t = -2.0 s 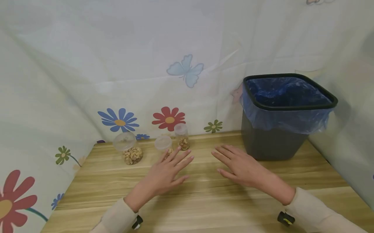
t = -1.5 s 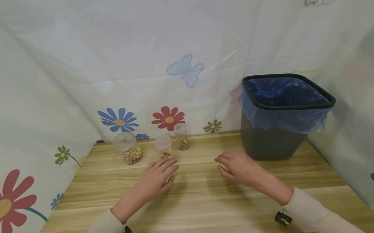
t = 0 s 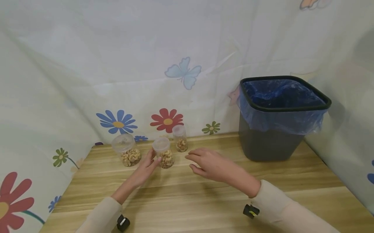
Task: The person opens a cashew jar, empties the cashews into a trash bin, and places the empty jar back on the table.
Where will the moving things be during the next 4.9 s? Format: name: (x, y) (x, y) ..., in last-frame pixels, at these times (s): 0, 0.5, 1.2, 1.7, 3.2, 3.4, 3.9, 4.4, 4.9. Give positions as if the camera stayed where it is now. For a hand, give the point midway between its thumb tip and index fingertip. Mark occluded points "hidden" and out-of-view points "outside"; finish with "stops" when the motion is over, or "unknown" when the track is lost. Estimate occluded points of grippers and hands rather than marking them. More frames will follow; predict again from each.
left hand: (155, 150) (159, 147) (163, 149) (169, 149) (169, 154) stops
right hand: (184, 161) (174, 151) (161, 141) (161, 144) (156, 144) (157, 146) (160, 146) (160, 150) (160, 150)

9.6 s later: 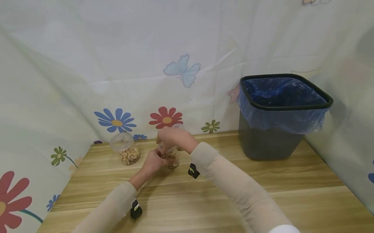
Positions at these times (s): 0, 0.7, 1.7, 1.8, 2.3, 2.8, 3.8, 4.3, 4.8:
clear round jar lid: (165, 145) hidden (165, 145) (165, 146) (165, 145) (165, 144) (166, 143) (176, 142) (186, 143)
right hand: (158, 148) (156, 146) (158, 146) (157, 146) (156, 145) (159, 149) (159, 144) (171, 144) (179, 144)

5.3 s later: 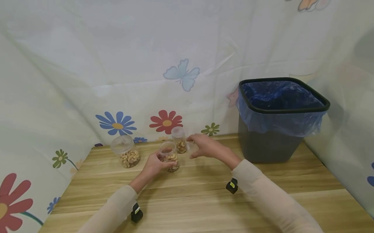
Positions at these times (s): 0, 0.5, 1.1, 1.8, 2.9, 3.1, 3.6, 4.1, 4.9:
clear round jar lid: (192, 148) (195, 152) (201, 154) (207, 155) (209, 157) stops
right hand: (185, 148) (187, 153) (195, 155) (201, 153) (205, 157) (205, 157) (206, 155) (225, 147) (298, 115)

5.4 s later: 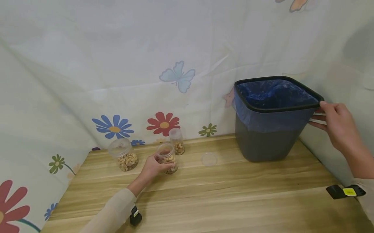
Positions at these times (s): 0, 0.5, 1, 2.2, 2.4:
medium clear cashew jar: (168, 159) (168, 159) (168, 159) (175, 144) hidden
gray trash bin with blue liner: (273, 119) (273, 119) hidden (265, 125) hidden
left hand: (170, 157) (170, 157) (170, 158) (177, 139) unknown

